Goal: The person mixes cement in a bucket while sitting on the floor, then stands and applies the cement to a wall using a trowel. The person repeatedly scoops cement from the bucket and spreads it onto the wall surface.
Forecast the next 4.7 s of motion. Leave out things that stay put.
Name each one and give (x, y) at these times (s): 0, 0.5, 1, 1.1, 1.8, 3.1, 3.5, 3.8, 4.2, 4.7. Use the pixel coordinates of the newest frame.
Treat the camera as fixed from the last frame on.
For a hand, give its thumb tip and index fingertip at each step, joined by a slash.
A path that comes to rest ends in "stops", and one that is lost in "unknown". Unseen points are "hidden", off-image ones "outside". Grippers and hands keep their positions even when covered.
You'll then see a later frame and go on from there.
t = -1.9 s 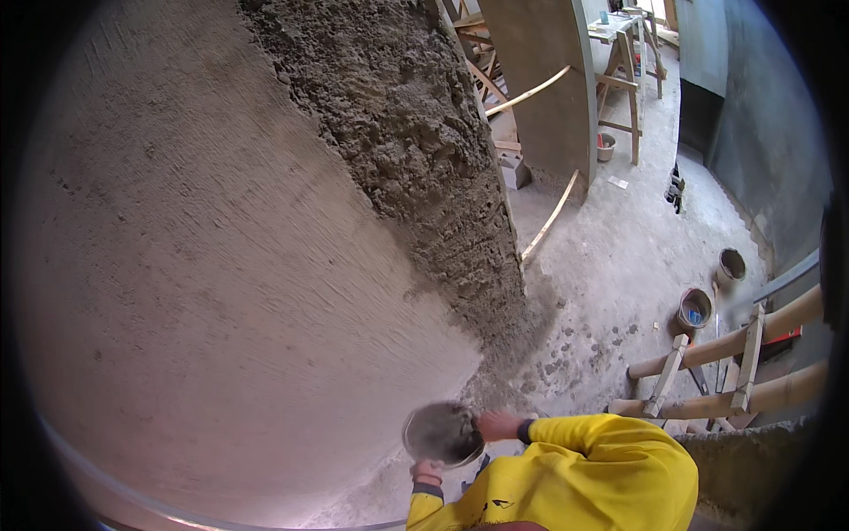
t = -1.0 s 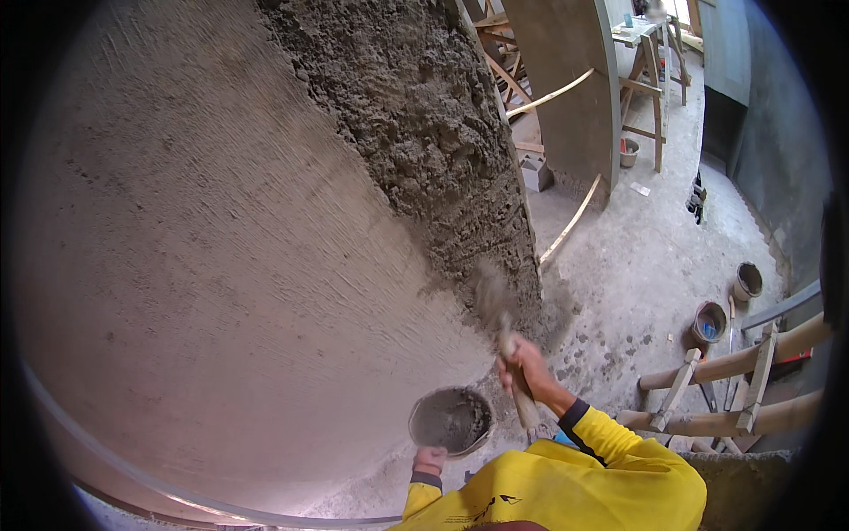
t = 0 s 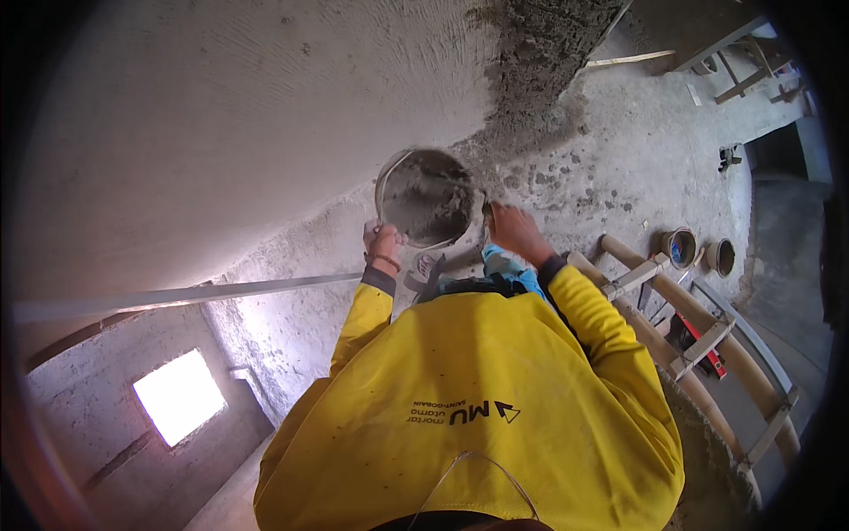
cement-coated mortar bucket: (424, 198) (446, 193) (410, 187) (389, 201) (375, 232) (386, 203) (363, 231) (405, 197) (440, 175) (435, 164)
wooden-handled trowel: (487, 215) (460, 238) (555, 140) (638, 79) (477, 164) (721, 76) (513, 111) (459, 198) (462, 208) (470, 204)
left hand: (393, 224)/(388, 224) (400, 210)/(396, 204) (389, 219)/(382, 225) (378, 224)/(374, 230) (362, 248)/(360, 257) (378, 227)/(366, 237) (361, 241)/(352, 252) (383, 222)/(377, 225) (388, 191)/(387, 184) (386, 187)/(384, 194)
right hand: (491, 221)/(494, 209) (461, 227)/(467, 245) (560, 148)/(534, 132) (633, 109)/(634, 80) (474, 178)/(480, 160) (684, 52)/(711, 57) (520, 130)/(523, 102) (469, 214)/(465, 202) (458, 212)/(464, 220) (476, 208)/(472, 225)

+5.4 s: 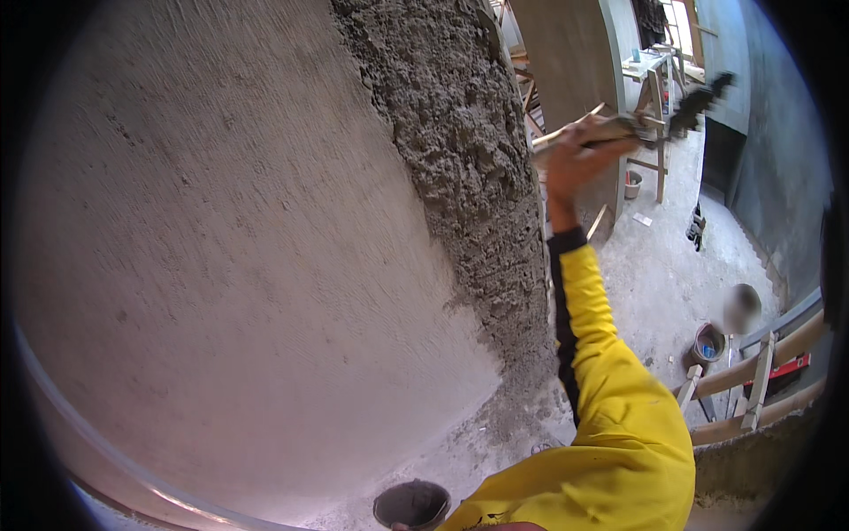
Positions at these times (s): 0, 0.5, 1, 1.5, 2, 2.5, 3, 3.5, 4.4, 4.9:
cement-coated mortar bucket: (411, 507) (434, 473) (458, 417) (459, 419) (450, 413) (424, 452) (402, 482) (433, 438) (428, 417) (395, 460)
wooden-handled trowel: (637, 130) (478, 453) (470, 397) (477, 422) (481, 440) (581, 223) (460, 298) (456, 449) (468, 434) (614, 142)
left hand: (421, 509)/(415, 514) (404, 486)/(405, 487) (406, 418)/(417, 422) (410, 414)/(417, 415) (401, 420)/(398, 415) (386, 464)/(388, 456) (359, 488)/(370, 484) (384, 445)/(394, 459) (368, 428)/(383, 424) (347, 476)/(356, 465)
right hand: (585, 121)/(605, 116) (495, 462)/(490, 452) (473, 417)/(475, 410) (488, 434)/(492, 432) (479, 436)/(481, 449) (561, 245)/(569, 216) (467, 314)/(462, 286) (469, 460)/(472, 452) (474, 433)/(454, 440) (550, 164)/(593, 138)

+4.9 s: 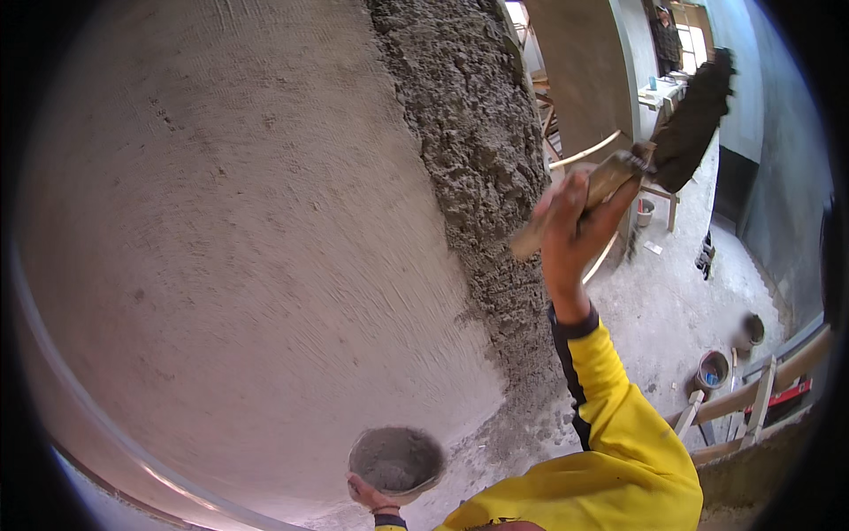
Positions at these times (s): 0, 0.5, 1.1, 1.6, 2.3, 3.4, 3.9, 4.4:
cement-coated mortar bucket: (397, 462) (407, 464) (447, 431) (438, 425) (405, 463) (459, 417) (465, 414) (454, 420)
wooden-handled trowel: (634, 162) (479, 431) (462, 458) (508, 383) (496, 360) (489, 399) (482, 435) (489, 414)
left hand: (347, 473)/(357, 464) (358, 473)/(370, 470) (400, 422)/(401, 438) (378, 430)/(388, 424) (354, 468)/(363, 463) (390, 406)/(400, 419) (400, 401)/(414, 405) (395, 408)/(405, 418)
right hand: (575, 179)/(615, 158) (482, 449)/(482, 431) (461, 462)/(473, 469) (513, 400)/(503, 391) (501, 378)/(500, 350) (500, 421)/(497, 404) (499, 444)/(492, 428) (497, 420)/(496, 410)

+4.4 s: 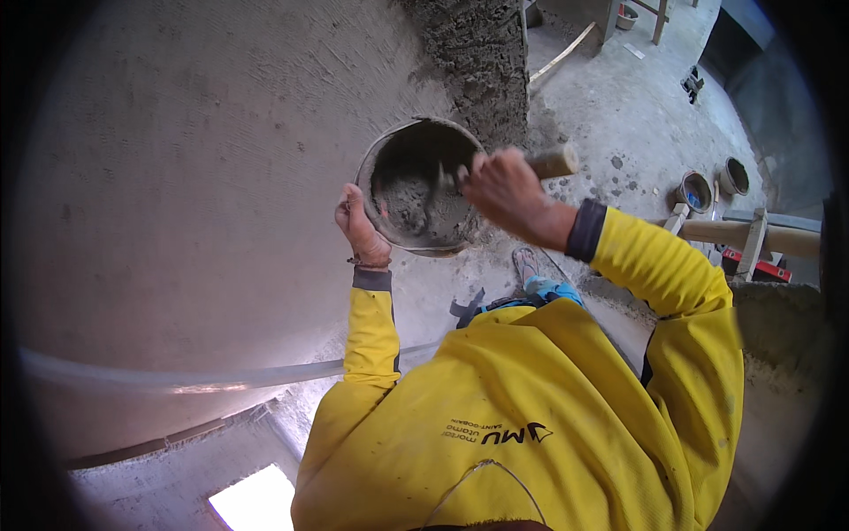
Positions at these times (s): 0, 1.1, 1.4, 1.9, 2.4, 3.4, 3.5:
cement-coated mortar bucket: (423, 186) (445, 190) (445, 174) (414, 182) (373, 270) (430, 145) (427, 148)
wooden-handled trowel: (464, 175) (481, 218) (455, 232) (532, 80) hidden (452, 171) (456, 178)
left hand: (350, 182)/(366, 193) (381, 170)/(384, 191) (381, 187)/(386, 205) (355, 204)/(363, 200) (328, 286)/(336, 278) (356, 147)/(363, 173) (355, 150)/(362, 175)
right hand: (475, 182)/(472, 169) (487, 230)/(492, 233) (460, 225)/(459, 243) (535, 92)/(516, 77) unknown

